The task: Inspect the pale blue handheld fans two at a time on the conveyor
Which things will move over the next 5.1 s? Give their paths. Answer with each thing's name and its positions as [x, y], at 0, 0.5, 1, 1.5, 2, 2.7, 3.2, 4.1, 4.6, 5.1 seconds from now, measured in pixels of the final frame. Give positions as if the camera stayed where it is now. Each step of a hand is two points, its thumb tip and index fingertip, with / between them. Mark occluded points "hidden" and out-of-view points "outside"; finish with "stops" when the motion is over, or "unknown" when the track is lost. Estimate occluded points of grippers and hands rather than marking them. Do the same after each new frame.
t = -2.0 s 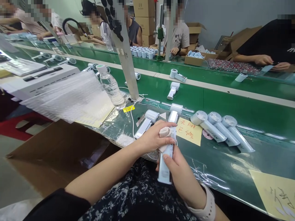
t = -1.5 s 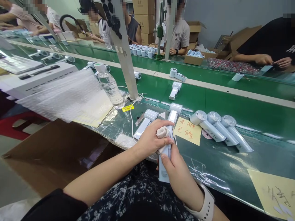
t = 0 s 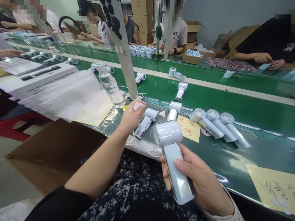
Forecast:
pale blue handheld fan: [174, 158] [170, 152] [182, 141] [183, 143] [194, 143] [187, 142] [188, 143] [210, 184] [247, 145] [251, 152]
pale blue handheld fan: [146, 122] [148, 119] [153, 129] [157, 135] [164, 135] [162, 134] [167, 138] [99, 163] [124, 121] hidden
white wiping cloth: [137, 107] [118, 116] stops
left hand: [145, 105]/[146, 106] [149, 121]/[144, 121] [162, 134]/[157, 125] [165, 145]/[170, 131] [164, 139]/[170, 127] [160, 137]/[169, 128] [165, 143]/[167, 131] [138, 160]/[138, 146] [142, 127]/[140, 117] unknown
right hand: [173, 158]/[162, 155] [173, 154]/[160, 148] [187, 134]/[178, 130] [189, 132]/[178, 132] [198, 134]/[187, 133] [198, 131]/[193, 120] [193, 133]/[185, 125] [195, 176]/[200, 151] [214, 146]/[219, 136] [224, 151]/[219, 144]

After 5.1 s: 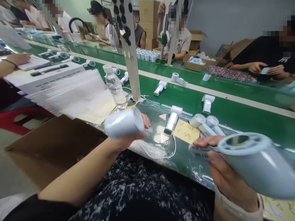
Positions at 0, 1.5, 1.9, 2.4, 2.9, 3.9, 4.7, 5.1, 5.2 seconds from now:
pale blue handheld fan: [240, 157] [190, 142] [259, 129] outside hidden hidden hidden hidden hidden
pale blue handheld fan: hidden [169, 158] [252, 121] outside hidden hidden hidden hidden hidden
pale blue handheld fan: [207, 104] [207, 104] [207, 104] [207, 104] [174, 90] [155, 117] [148, 115] stops
pale blue handheld fan: [160, 88] [160, 88] [160, 88] [160, 88] [165, 88] [138, 119] [130, 120] [130, 120] [128, 119]
white charging cable: [157, 158] [157, 158] [157, 158] [157, 158] [157, 158] [156, 165] [143, 168] [139, 173] [139, 171]
right hand: [218, 155]/[214, 149] [178, 161]/[195, 131] [245, 137]/[262, 125] [246, 120]/[249, 118] [164, 94]/[166, 93] [160, 142]/[162, 145] [150, 154]/[154, 165] [150, 149]/[149, 163] [147, 154]/[148, 165]

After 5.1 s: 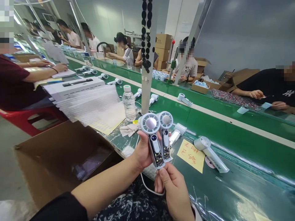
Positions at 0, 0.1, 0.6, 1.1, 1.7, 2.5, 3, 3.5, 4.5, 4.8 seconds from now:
pale blue handheld fan: [165, 133] [164, 132] [167, 135] [176, 132] [193, 157] [190, 157] [190, 160] [190, 160] [195, 167] [196, 172]
pale blue handheld fan: [153, 138] [151, 136] [154, 141] [172, 148] [171, 143] [169, 143] [167, 144] [167, 143] [179, 157] [174, 156]
white charging cable: [150, 190] [151, 187] [152, 188] [166, 178] stops
left hand: [139, 131]/[159, 141] [136, 128]/[157, 138] [136, 136]/[160, 145] [166, 155]/[173, 145] [171, 159]/[172, 144] [170, 157]/[171, 144] [168, 152]/[166, 148] [168, 151]/[166, 146] [174, 164]/[175, 147] [170, 160]/[173, 159]
right hand: [161, 166]/[157, 181] [158, 171]/[157, 183] [168, 161]/[163, 177] [178, 160]/[179, 145] [188, 164]/[183, 156] [186, 166]/[180, 157] [187, 164]/[180, 162] [187, 163]/[179, 161] [202, 163]/[191, 159] [200, 163]/[190, 168]

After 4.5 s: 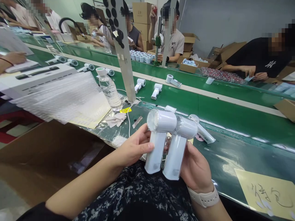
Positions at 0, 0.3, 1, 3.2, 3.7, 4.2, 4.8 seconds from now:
pale blue handheld fan: [180, 144] [180, 150] [184, 144] hidden [263, 151] [286, 149] hidden
pale blue handheld fan: [158, 138] [153, 138] [163, 140] [127, 124] [97, 108] [100, 107] [106, 105]
left hand: [157, 146]/[160, 130] [153, 143]/[159, 141] [160, 148]/[165, 132] [127, 135]/[128, 133] [137, 131]/[129, 121] unknown
right hand: [188, 140]/[176, 138] [185, 140]/[176, 146] [192, 136]/[185, 130] unknown

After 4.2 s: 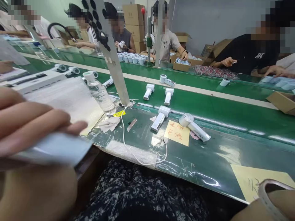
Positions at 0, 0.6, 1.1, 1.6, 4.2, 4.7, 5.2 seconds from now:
pale blue handheld fan: [264, 150] hidden [208, 138] outside outside hidden hidden
pale blue handheld fan: [85, 113] [89, 112] [221, 134] [277, 139] outside hidden hidden
white charging cable: [145, 164] [145, 164] [145, 164] [145, 164] [160, 164] [126, 178] [134, 183]
pale blue handheld fan: [169, 96] [169, 96] [169, 96] [169, 96] hidden [134, 119] [140, 124]
pale blue handheld fan: [148, 91] [148, 91] [148, 91] [148, 91] hidden [123, 127] [128, 132]

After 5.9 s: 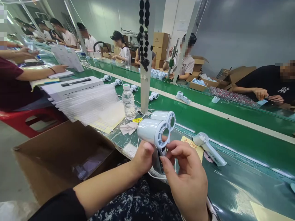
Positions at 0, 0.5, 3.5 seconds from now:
pale blue handheld fan: [164, 122] hidden [159, 133]
pale blue handheld fan: [155, 139] [156, 137] [211, 91]
pale blue handheld fan: [209, 148] [209, 148] [196, 140]
right hand: [164, 156]/[170, 155] [166, 154]/[171, 154] [192, 149]/[191, 146]

